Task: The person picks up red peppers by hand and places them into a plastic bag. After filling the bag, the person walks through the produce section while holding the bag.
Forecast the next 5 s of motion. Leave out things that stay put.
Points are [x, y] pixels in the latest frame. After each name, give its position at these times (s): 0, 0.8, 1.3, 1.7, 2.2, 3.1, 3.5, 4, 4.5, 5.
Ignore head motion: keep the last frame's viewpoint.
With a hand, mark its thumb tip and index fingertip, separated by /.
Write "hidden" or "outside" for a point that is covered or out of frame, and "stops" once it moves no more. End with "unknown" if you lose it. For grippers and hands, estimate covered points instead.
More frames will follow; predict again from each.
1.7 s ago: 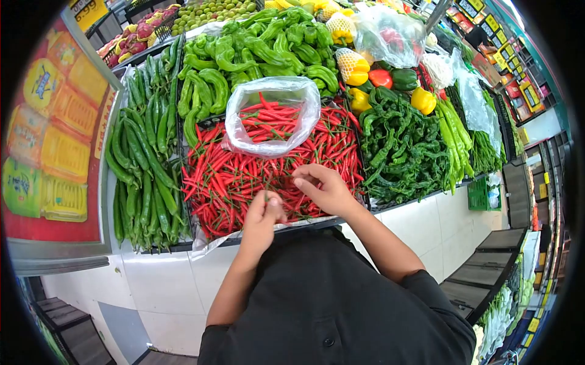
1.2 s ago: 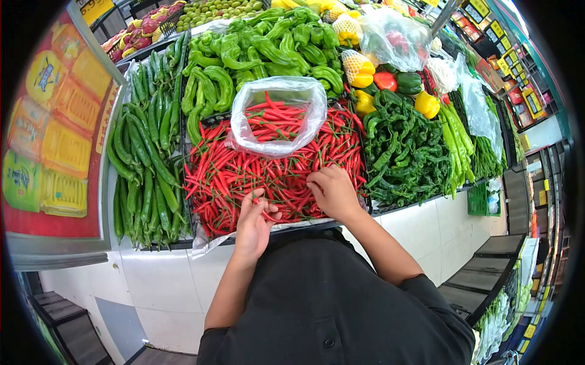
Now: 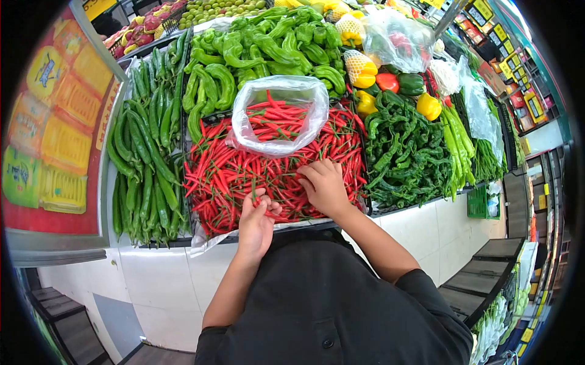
handful of red chili peppers: [262, 204] [230, 202] [285, 129] hidden hidden hidden hidden hidden hidden hidden
handful of red chili peppers: hidden hidden hidden hidden hidden hidden [279, 207] [256, 211] [280, 212] [272, 208]
left hand: [260, 199]/[263, 190] [228, 194]/[229, 187] [280, 130]/[289, 118] [268, 116]/[276, 98] [238, 106]/[230, 88] [257, 206]/[258, 198] [287, 208]/[286, 197] [260, 206]/[264, 203] [287, 216]/[281, 207] [279, 210]/[283, 208]
right hand: [302, 181]/[301, 172] [293, 204]/[288, 196] [306, 158]/[304, 142] [315, 151]/[313, 137] [314, 149]/[309, 130] [296, 188]/[295, 180] [289, 211]/[285, 200] [281, 197]/[275, 182] [291, 213]/[285, 206] [319, 163]/[326, 158]

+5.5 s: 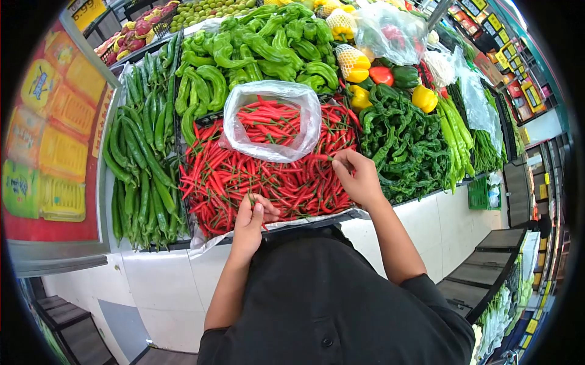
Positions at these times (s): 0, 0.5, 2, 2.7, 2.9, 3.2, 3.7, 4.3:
handful of red chili peppers: [261, 210] [290, 224] [277, 213] [218, 154] [278, 114] hidden hidden hidden
left hand: [260, 202]/[265, 205] [286, 208]/[292, 206] [270, 195]/[276, 191] [239, 165]/[228, 155] [285, 124]/[287, 106] [264, 123]/[274, 104] [238, 115]/[219, 100] [237, 104]/[236, 106]
right hand: [336, 165]/[337, 163] [304, 204]/[302, 198] [289, 217]/[278, 200] [313, 154]/[313, 142] [311, 137]/[308, 130] [306, 130]/[302, 133] [303, 120]/[301, 126] [309, 107]/[306, 108]

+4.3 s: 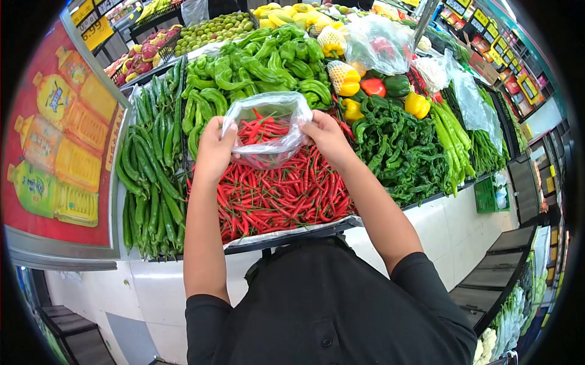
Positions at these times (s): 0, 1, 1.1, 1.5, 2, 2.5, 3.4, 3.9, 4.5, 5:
handful of red chili peppers: hidden hidden hidden hidden [275, 207] [265, 215] [263, 214] [271, 217] [253, 211] [216, 210]
left hand: [235, 122]/[234, 123] [205, 147]/[214, 145] [205, 157]/[216, 155] [250, 200]/[252, 197] [279, 210]/[275, 210] [268, 218]/[268, 221] [269, 212]/[270, 211] [277, 212]/[273, 211] [256, 205]/[260, 210] [214, 200]/[221, 204]
right hand: [299, 121]/[296, 122] [312, 168]/[311, 161] [314, 182]/[312, 176] [316, 186]/[316, 183] [304, 190]/[303, 183] [298, 199]/[299, 195] [304, 216]/[296, 207] [292, 211]/[290, 203] [288, 204]/[279, 199] [300, 183]/[299, 176]

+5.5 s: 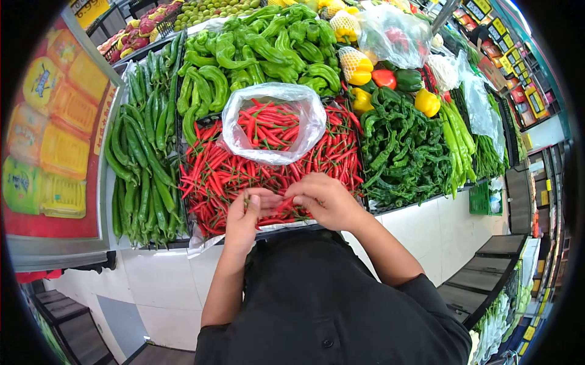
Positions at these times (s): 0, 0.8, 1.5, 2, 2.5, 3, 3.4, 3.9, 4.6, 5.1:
handful of red chili peppers: [256, 203] [293, 127] hidden hidden hidden hidden hidden hidden hidden hidden
handful of red chili peppers: hidden hidden hidden hidden hidden hidden [279, 198] [274, 164] [327, 199] [297, 216]
left hand: [256, 193]/[269, 192] [299, 126]/[296, 117] [238, 124]/[232, 117] [226, 127]/[223, 119] [249, 182]/[252, 178] [286, 201]/[289, 197] [285, 196]/[294, 200] [282, 163]/[284, 159] [314, 199]/[323, 192] [293, 213]/[295, 203]
right hand: [297, 200]/[291, 194] [309, 158]/[306, 135] [306, 131]/[297, 117] [313, 151]/[307, 126] [321, 180]/[323, 167] [326, 185]/[334, 171] [321, 188]/[323, 182] [316, 170]/[312, 164] [348, 222]/[337, 216] [324, 198]/[315, 186]

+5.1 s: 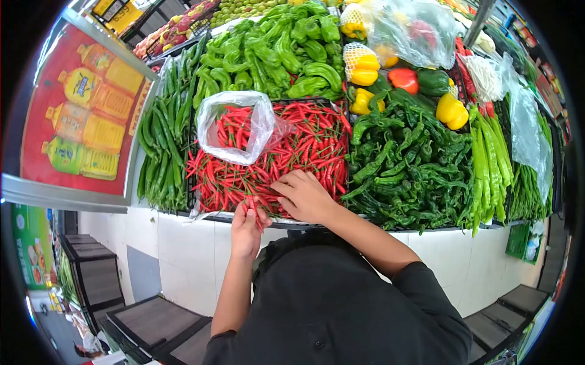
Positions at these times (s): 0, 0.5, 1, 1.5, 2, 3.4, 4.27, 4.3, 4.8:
handful of red chili peppers: [254, 211] [236, 209] [218, 190] [225, 191] [250, 204] [243, 197] [189, 199] [189, 198] [228, 188]
left hand: [250, 208]/[256, 199] [229, 206]/[236, 197] [224, 187]/[227, 189] [233, 188]/[236, 190] [258, 205]/[259, 208] [246, 190]/[253, 201] [203, 196]/[199, 193] [203, 196]/[198, 194] [244, 195]/[239, 187]
right hand: [283, 200]/[276, 188] [269, 193]/[265, 182] [270, 183]/[264, 174] [251, 192]/[252, 190] [264, 196]/[267, 192] [249, 206]/[251, 200] [319, 170]/[315, 163] [319, 168]/[314, 161] [244, 193]/[238, 186]

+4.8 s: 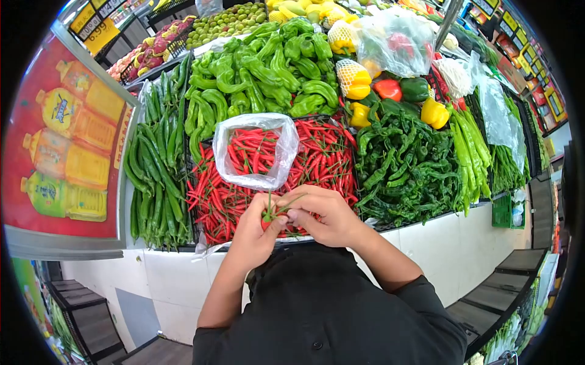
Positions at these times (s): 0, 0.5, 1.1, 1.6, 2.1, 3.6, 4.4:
clear plastic bag of red chili peppers: [255, 151] [257, 152] [255, 143] [261, 141] [306, 181] [443, 311] [492, 290]
handful of red chili peppers: [271, 214] [259, 146] hidden hidden hidden hidden hidden
left hand: [288, 218]/[280, 211] [270, 145]/[262, 139] [218, 129]/[209, 126] [224, 119]/[219, 118] [232, 164]/[228, 151] [432, 296]/[436, 294] [488, 272]/[486, 273]
right hand: [292, 215]/[286, 209] [276, 161]/[284, 134] [275, 131]/[269, 122] [298, 112]/[284, 103] [378, 165]/[359, 151] [458, 324]/[458, 319] [504, 301]/[504, 298]

